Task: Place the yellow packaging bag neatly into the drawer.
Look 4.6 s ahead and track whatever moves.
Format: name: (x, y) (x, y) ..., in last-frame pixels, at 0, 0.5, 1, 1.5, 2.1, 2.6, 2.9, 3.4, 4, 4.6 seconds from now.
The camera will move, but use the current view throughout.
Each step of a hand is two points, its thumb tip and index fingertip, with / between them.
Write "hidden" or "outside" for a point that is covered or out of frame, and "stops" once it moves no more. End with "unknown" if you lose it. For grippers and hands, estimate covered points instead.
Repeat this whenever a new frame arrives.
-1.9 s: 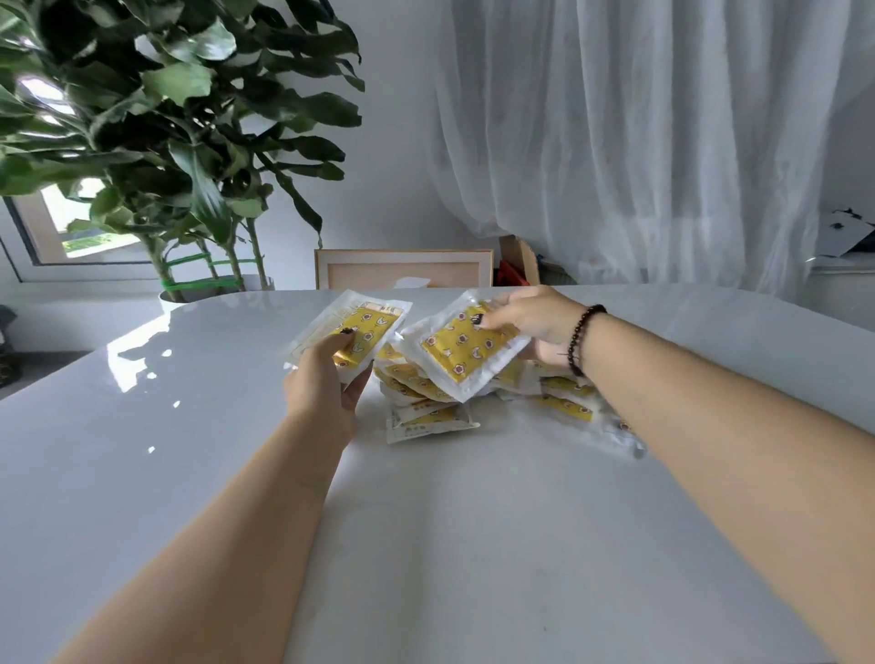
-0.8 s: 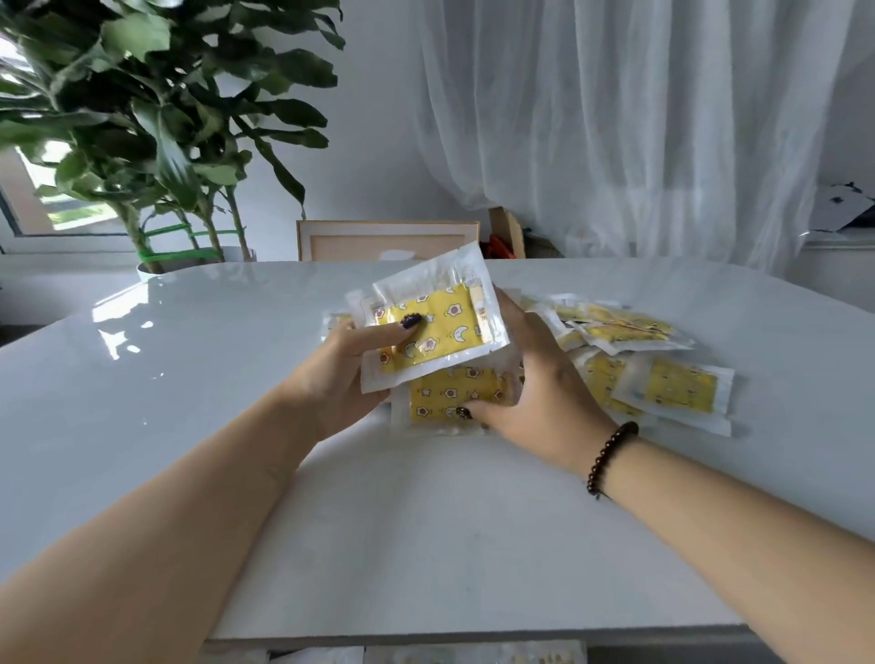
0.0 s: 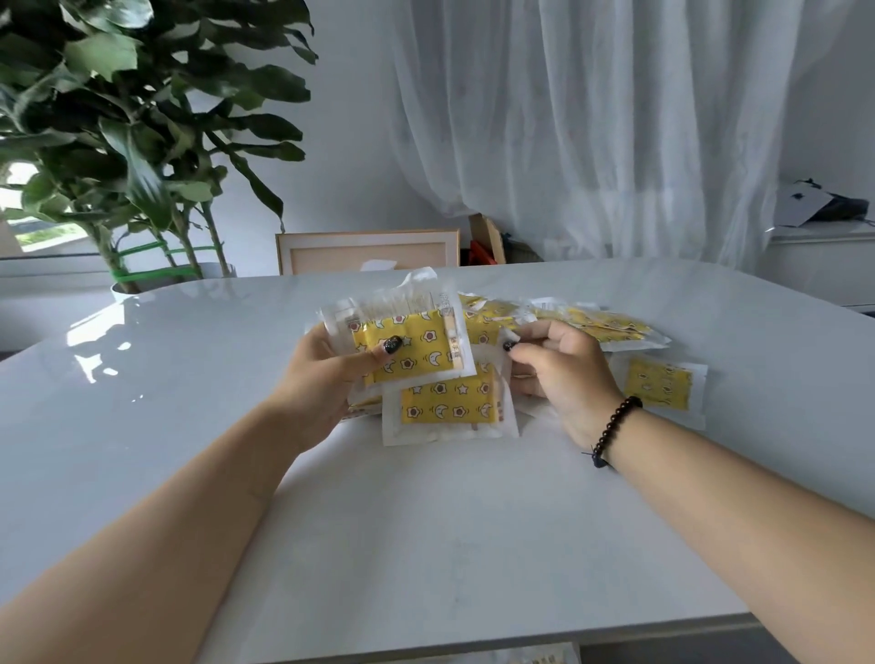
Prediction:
yellow packet bunch: (403, 342) (374, 329) (364, 319) (420, 342) (382, 318) (394, 320) (388, 321) (343, 332) (345, 533) outside
yellow patterned packet: (448, 397) (427, 375) (403, 365) (429, 399) (426, 364) (447, 353) (451, 361) (458, 372) hidden hidden
yellow patterned packet: hidden (499, 396) (496, 367) (454, 459) (449, 441) (439, 396) (449, 395) (459, 399) outside outside
left hand: (394, 353)/(393, 331) (364, 346)/(367, 320) (358, 334)/(362, 312) (408, 357)/(421, 335) (375, 337)/(378, 313) (392, 343)/(401, 314) (382, 337)/(387, 311) (341, 349)/(341, 319) (304, 540)/(322, 502) outside
right hand: (508, 352)/(508, 339) (518, 377)/(503, 364) (531, 370)/(512, 346) (459, 397)/(474, 357) (474, 443)/(474, 414) (457, 383)/(459, 360) (460, 394)/(452, 321) (465, 416)/(473, 374) outside outside

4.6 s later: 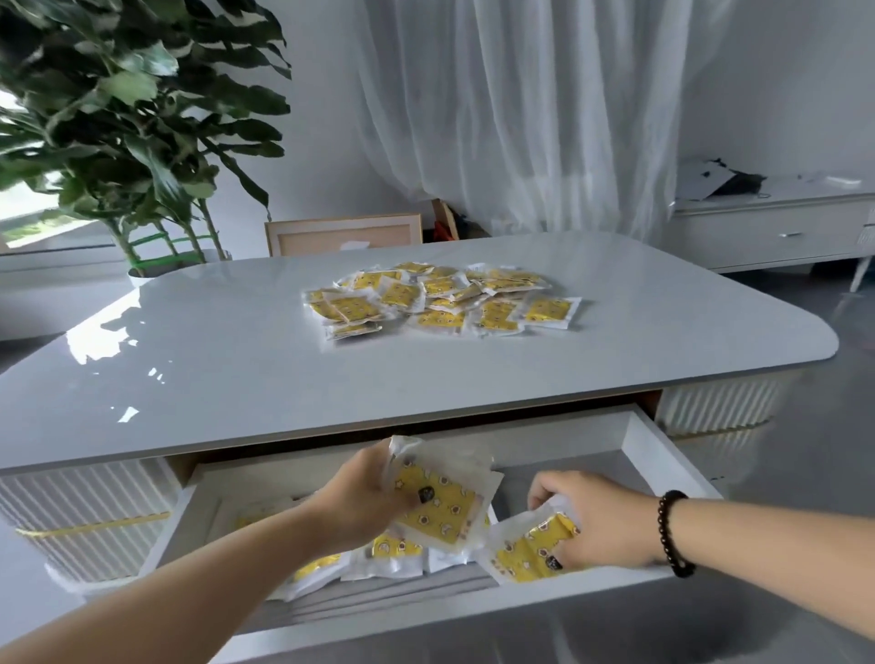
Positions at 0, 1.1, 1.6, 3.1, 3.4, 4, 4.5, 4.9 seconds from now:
yellow packet bunch: (437, 501) (411, 509) (421, 524) (574, 498) (605, 511) (586, 525) (591, 521) (591, 504)
yellow patterned packet: (533, 548) (548, 521) (545, 519) (522, 500) stops
left hand: (419, 497)/(432, 475) (415, 482)/(412, 456) (429, 500)/(428, 479) (532, 464)/(519, 437) (545, 542)/(556, 480) (538, 543)/(557, 486) (526, 459)/(529, 440) (450, 412)/(465, 415)
right hand: (550, 555)/(534, 519) (544, 506)/(504, 464) (550, 559)/(539, 485) (571, 468)/(574, 447) (608, 477)/(620, 467) (592, 489)/(603, 464) (593, 466)/(602, 449) (548, 395)/(548, 396)

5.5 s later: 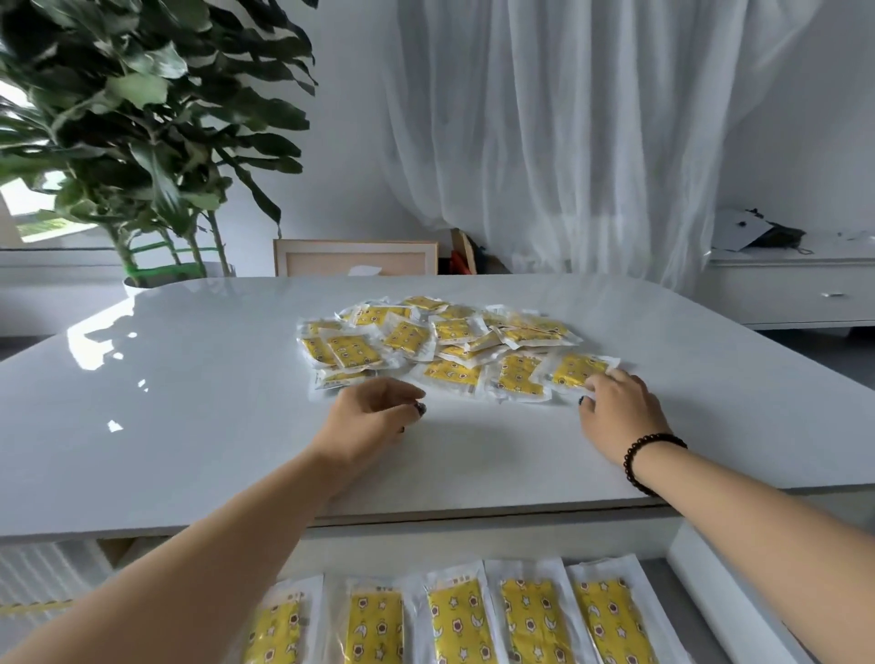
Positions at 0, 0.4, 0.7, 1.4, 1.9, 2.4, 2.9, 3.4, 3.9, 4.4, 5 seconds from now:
yellow patterned packet: (578, 370) (572, 373) (567, 375) (417, 368) (401, 343) (431, 369) (420, 365) (453, 400) (427, 383) (421, 379) (407, 369)
yellow patterned packet: (520, 374) (520, 374) (520, 374) (520, 374) (504, 370) (511, 367) (482, 349) (445, 365) (435, 347) (459, 336) (455, 379)
left hand: (423, 412)/(425, 399) (406, 363)/(413, 351) (407, 358)/(412, 343) (418, 343)/(430, 385) (387, 351)/(394, 340) (407, 366)/(422, 319) (419, 367)/(417, 335) (433, 380)/(430, 346) (408, 355)/(411, 337) (420, 344)/(413, 349) (439, 382)/(429, 362)
right hand: (591, 391)/(590, 385) (556, 379)/(588, 352) (546, 387)/(568, 368) (427, 375)/(420, 367) (479, 380)/(512, 361) (489, 379)/(530, 347) (496, 356)/(504, 324) (464, 361)/(477, 359) (455, 346)/(461, 361) (489, 323)/(494, 343) (439, 336)/(439, 311)

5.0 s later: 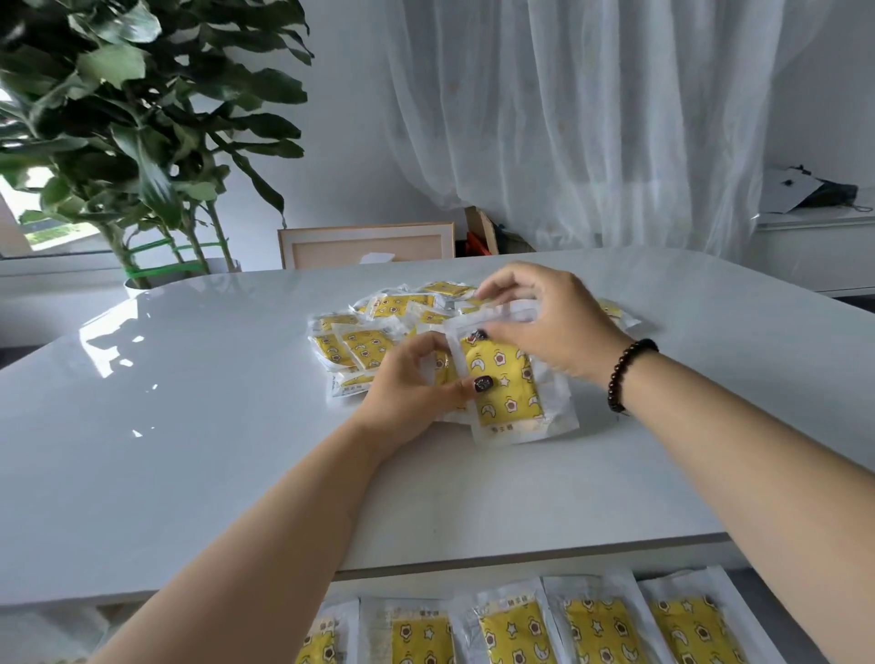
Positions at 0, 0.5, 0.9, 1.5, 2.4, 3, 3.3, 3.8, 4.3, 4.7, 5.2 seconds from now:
yellow patterned packet: (503, 381) (480, 335) (491, 390) (472, 378) (421, 356) (411, 349) (397, 345) (433, 356) (430, 343) (418, 338) (402, 370)
yellow patterned packet: hidden hidden hidden hidden (495, 370) (468, 372) (464, 370) (508, 300) (518, 337) (486, 352) (434, 364)
left hand: (481, 384)/(467, 360) (442, 336)/(427, 324) (482, 402)/(422, 305) (471, 378)/(451, 354) (413, 346)/(328, 296) (395, 346)/(401, 330) (379, 336)/(381, 324) (417, 337)/(429, 346) (405, 342)/(411, 356) (389, 338)/(394, 359) (410, 327)/(395, 370)
right hand: (479, 328)/(478, 297) (522, 344)/(523, 347) (517, 346)/(515, 344) (503, 359)/(512, 317) (485, 383)/(501, 349) (473, 392)/(484, 384) (484, 385)/(498, 388) (571, 309)/(569, 315) (520, 344)/(519, 325) (507, 339)/(504, 345) (457, 356)/(455, 362)

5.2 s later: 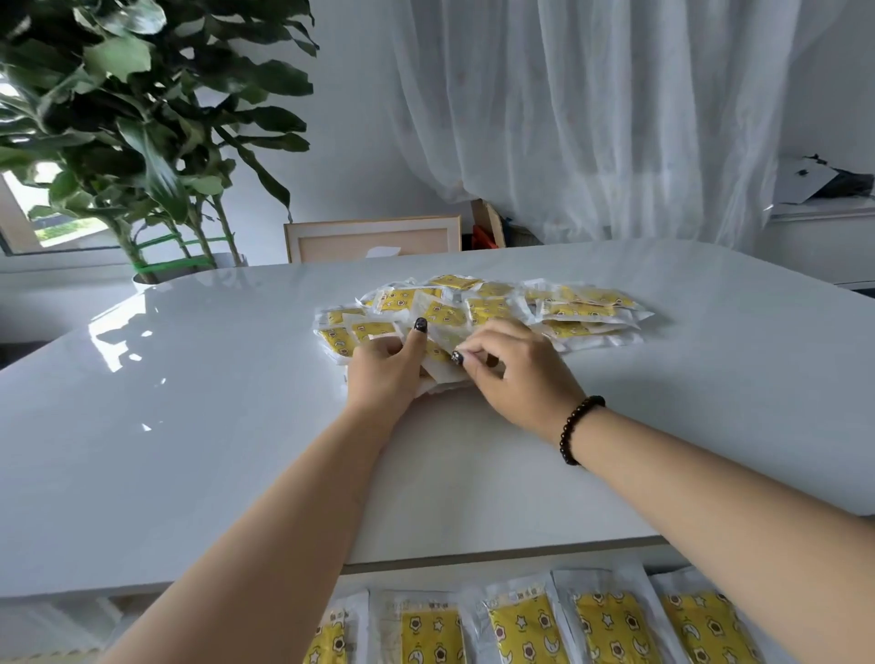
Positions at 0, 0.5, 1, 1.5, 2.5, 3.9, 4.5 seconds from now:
yellow patterned packet: (413, 363) hidden hidden hidden (327, 455) outside outside
yellow patterned packet: (444, 357) (477, 359) (489, 359) (491, 361) (490, 584) outside outside
left hand: (420, 320)/(405, 363) (423, 333)/(425, 365) (430, 344)/(438, 367) (455, 360)/(451, 372) (323, 420)/(334, 403) outside/(3, 578) outside
right hand: (468, 349)/(465, 356) (487, 338)/(507, 312) (491, 328)/(515, 322) (489, 354)/(507, 320) (470, 559)/(502, 542) outside outside

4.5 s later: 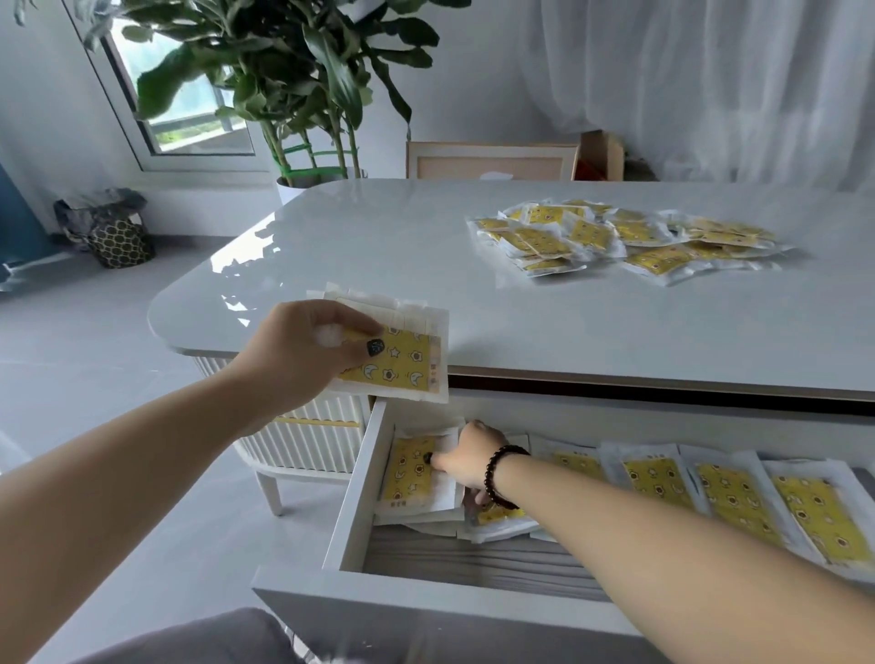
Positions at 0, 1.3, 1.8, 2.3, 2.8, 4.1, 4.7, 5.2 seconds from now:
yellow patterned packet: (391, 359) (512, 484) (481, 474) (475, 477) (468, 465) (468, 465) (468, 465) hidden
yellow patterned packet: (539, 242) (539, 242) (539, 242) (539, 242) (539, 242) (539, 242) (545, 241) (582, 249)
left hand: (377, 341)/(381, 330) (424, 468)/(442, 439) (437, 515)/(469, 451) (464, 511)/(489, 454) (498, 481)/(511, 449) (509, 258)/(512, 231) (508, 236)/(492, 258) (490, 231)/(486, 218)
right hand: (429, 455)/(460, 459) (543, 486)/(552, 476) (511, 485)/(530, 480) (513, 468)/(537, 471) (546, 447)/(552, 452) (609, 256)/(611, 252) (577, 252)/(559, 228) (616, 200)/(619, 231)

